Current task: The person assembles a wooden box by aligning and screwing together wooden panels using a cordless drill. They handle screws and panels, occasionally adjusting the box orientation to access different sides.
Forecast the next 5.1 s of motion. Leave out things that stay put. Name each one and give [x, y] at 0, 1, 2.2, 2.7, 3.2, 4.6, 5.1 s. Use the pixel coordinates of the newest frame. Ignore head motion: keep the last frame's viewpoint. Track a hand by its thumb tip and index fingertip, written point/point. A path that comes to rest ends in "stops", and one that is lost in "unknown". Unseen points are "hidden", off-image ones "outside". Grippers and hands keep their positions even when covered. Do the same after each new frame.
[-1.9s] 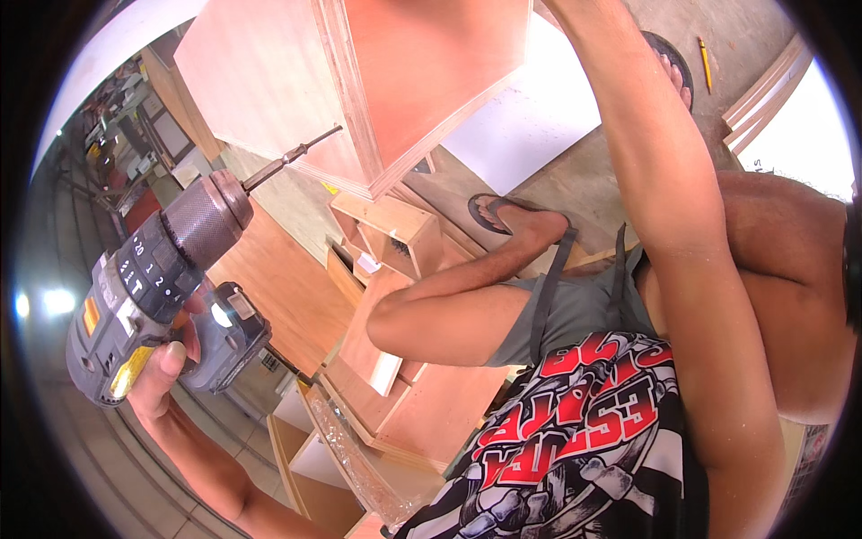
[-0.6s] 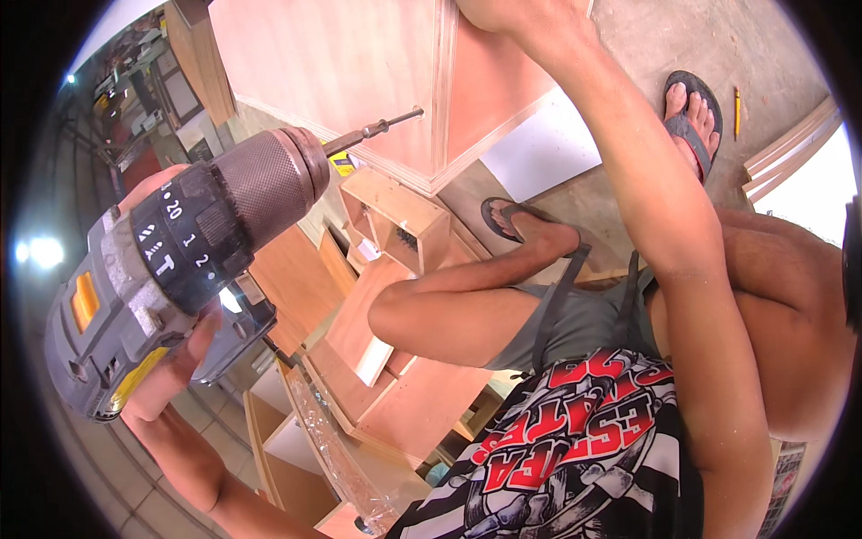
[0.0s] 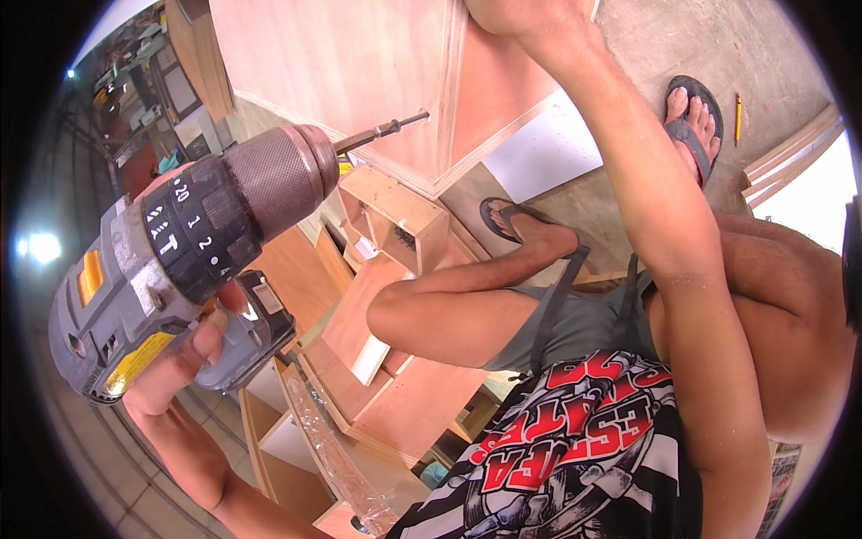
grey and yellow cordless drill: [175, 269] [164, 262] [169, 287] [167, 270] [169, 275] [209, 262] [198, 239]
plywood box: [391, 74] [431, 64] [410, 91] [401, 72] [398, 75] [411, 83] [417, 74]
black screw: [414, 119] [390, 116] [404, 129] [402, 121] [400, 125] [416, 131] [416, 121]
left hand: [219, 334]/[207, 265] [192, 330]/[181, 252] [215, 334]/[202, 286] [214, 321]/[203, 287] [224, 326]/[214, 290] [246, 303]/[239, 270] [229, 294]/[230, 222]

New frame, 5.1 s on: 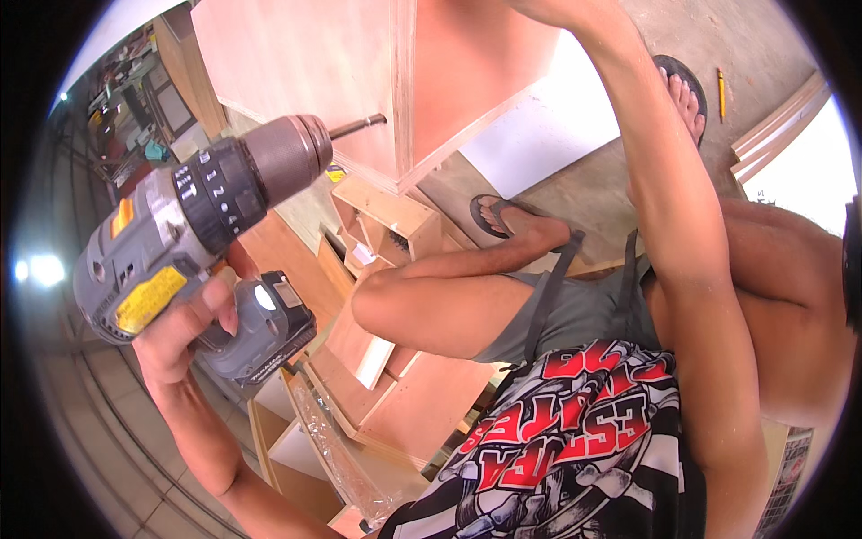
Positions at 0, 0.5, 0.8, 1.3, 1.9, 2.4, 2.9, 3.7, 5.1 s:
grey and yellow cordless drill: [189, 243] [218, 284] [266, 295] [413, 150] [443, 133] [448, 125] [448, 130] stops
plywood box: [377, 74] [379, 76] [301, 61] [299, 44] [309, 30] [317, 69] [328, 70] [326, 23] [339, 11]
left hand: [216, 290]/[217, 225] [258, 277]/[233, 223] [288, 298]/[279, 268] [445, 122]/[412, 131] [482, 115]/[442, 128] [497, 131]/[455, 131] [369, 196]/[373, 189] [401, 211]/[403, 209] [485, 143]/[451, 150]
right hand: outside outside [369, 33]/outside [415, 18]/outside outside [393, 71]/outside [377, 45]/outside outside unknown

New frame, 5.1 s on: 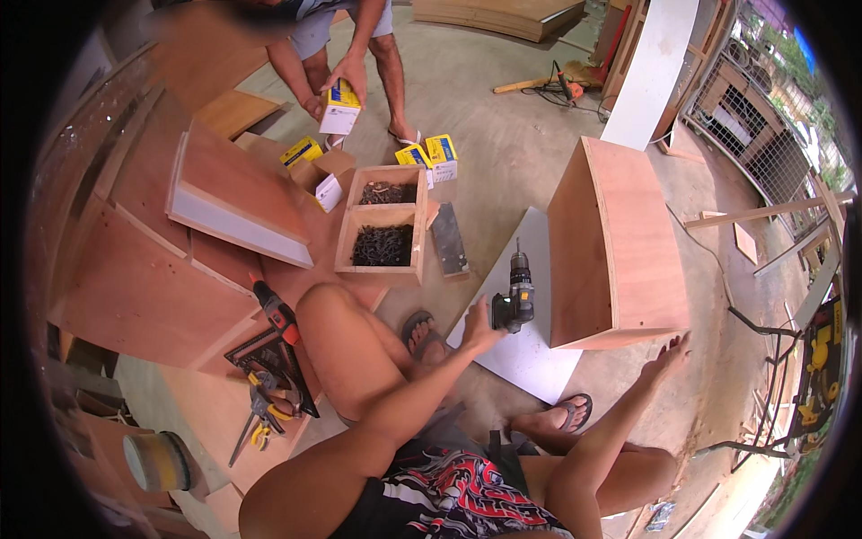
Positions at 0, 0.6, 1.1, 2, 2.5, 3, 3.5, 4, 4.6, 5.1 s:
grey and yellow cordless drill: [516, 296] [519, 291] [520, 288] [515, 298] [515, 298] [515, 298] [495, 281] [485, 244] [492, 224] [542, 265]
plywood box: [613, 249] [615, 257] [619, 287] [617, 298] [619, 293] [622, 291] [617, 296] stops
few black screws: hidden hidden hidden hidden hidden hidden hidden hidden [651, 363] [630, 382]
left hand: [506, 323]/[490, 297] [524, 319]/[512, 294] [529, 317]/[517, 291] [534, 266]/[528, 254] [586, 280]/[576, 273] [569, 318]/[562, 301] [493, 322]/[488, 291] [488, 294]/[480, 280] [499, 233]/[503, 219] [533, 287]/[543, 263]
right hand: [692, 336]/[679, 339] [675, 329]/[667, 332] [649, 354]/[636, 366] [640, 357]/[636, 356] [636, 354]/[637, 355] [644, 361]/[640, 362] [653, 376]/[642, 376] [637, 397]/[635, 400] [645, 368]/[643, 363] [655, 388]/[648, 380]

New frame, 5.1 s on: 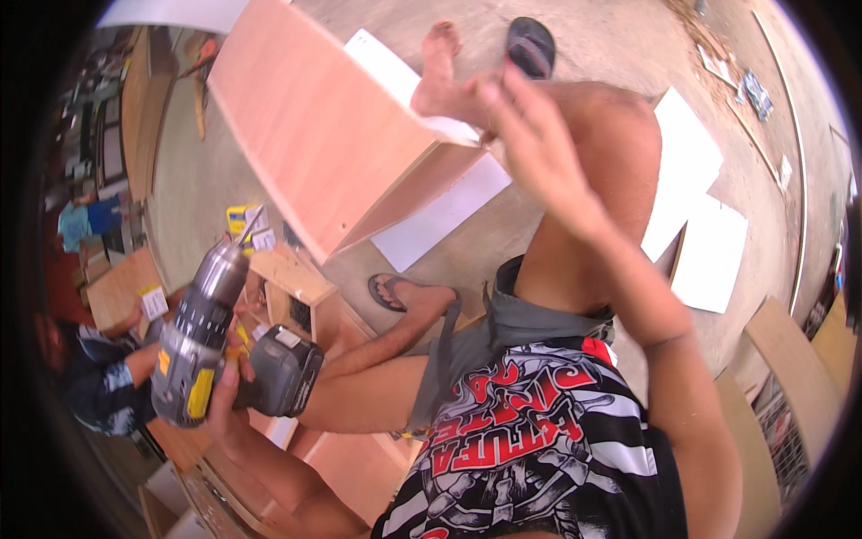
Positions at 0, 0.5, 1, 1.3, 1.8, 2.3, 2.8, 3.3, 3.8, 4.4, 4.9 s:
grey and yellow cordless drill: [215, 344] [233, 346] [231, 319] [268, 234] [328, 189] [299, 228] [299, 228] [299, 228] [299, 228] hidden hidden
plywood box: [337, 135] [337, 135] [337, 135] [303, 126] [304, 129] [320, 127] [331, 91] [337, 129] [328, 135] [319, 117] [325, 97]
orange and black cordless drill: [333, 419] [333, 419] [333, 419] [333, 419] [333, 419] [333, 419] [333, 419] [321, 437] [180, 426] [225, 237] [225, 221]
few black screws: [436, 150] [460, 189] hidden hidden hidden hidden hidden hidden [453, 130] [454, 137] hidden
left hand: [227, 369]/[216, 335] [247, 363]/[228, 326] [258, 331]/[240, 307] [284, 223]/[250, 236] [350, 182]/[314, 194] [294, 368]/[274, 362] [370, 384]/[365, 395] [325, 420]/[321, 425] [180, 426]/[168, 412] [156, 341]/[145, 296] [146, 372]/[128, 321]
right hand: [470, 98]/[462, 98] [432, 189]/[432, 137] [490, 120]/[481, 124] [442, 117]/[450, 103] [441, 109]/[474, 94] [465, 93]/[481, 76] [490, 102]/[482, 96] [450, 127]/[451, 114] [440, 140]/[436, 125] [437, 151]/[430, 125] [439, 148]/[430, 124]

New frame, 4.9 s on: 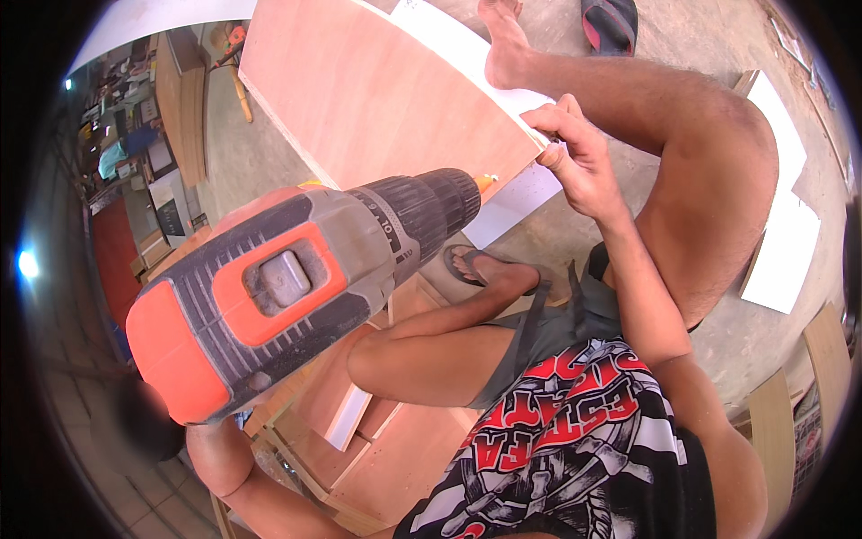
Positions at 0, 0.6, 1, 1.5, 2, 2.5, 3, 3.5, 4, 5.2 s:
plywood box: [377, 101] [368, 115] [372, 131] [367, 140] [374, 118] [368, 120] [366, 132] [342, 115] [344, 165] [341, 161]
orange and black cordless drill: [296, 283] [297, 308] [308, 315] [322, 321] [338, 292] [357, 287] [356, 282] [318, 305] [149, 379] [433, 384]
left hand: [242, 433]/[211, 387] [253, 440]/[215, 389] [307, 374]/[274, 322] [366, 349]/[322, 265] [348, 288]/[341, 206] [375, 287]/[361, 206] [395, 290]/[366, 216] [365, 349]/[357, 238] [225, 398]/[178, 357] [431, 372]/[433, 376]
right hand: [528, 162]/[509, 127] [523, 161]/[488, 131] [520, 175]/[493, 150] [519, 172]/[496, 147] [521, 173]/[492, 159] [527, 180]/[490, 167] [517, 186]/[486, 177] [518, 172]/[489, 162] [528, 150]/[507, 137] [588, 66]/[599, 97]

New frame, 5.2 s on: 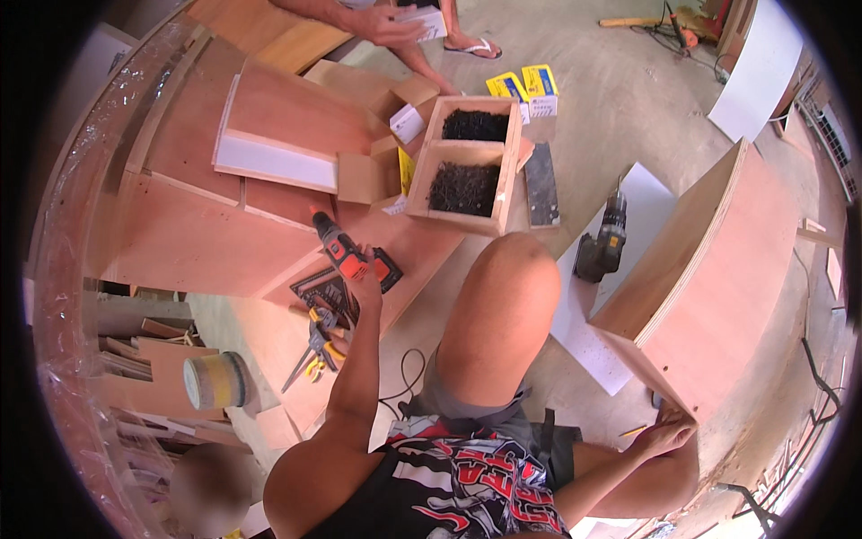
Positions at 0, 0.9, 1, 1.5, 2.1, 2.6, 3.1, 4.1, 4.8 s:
grey and yellow cordless drill: [606, 243] [606, 243] [606, 243] [604, 235] [608, 235] [590, 233] [590, 239] [598, 232] [591, 234]
left hand: [369, 250]/[357, 248] [521, 274]/[516, 258] [536, 267]/[530, 250] [584, 253]/[577, 236] [599, 263]/[593, 247] [600, 258]/[595, 242] [597, 273]/[592, 258] [588, 275]/[583, 261] [579, 282]/[575, 269]
right hand: [696, 418]/[678, 421] [689, 413]/[688, 393] [687, 403]/[685, 384] [691, 421]/[690, 400] [693, 431]/[695, 410] [695, 426]/[698, 405] [698, 421]/[699, 401] [637, 393]/[631, 391] [625, 379]/[619, 378]

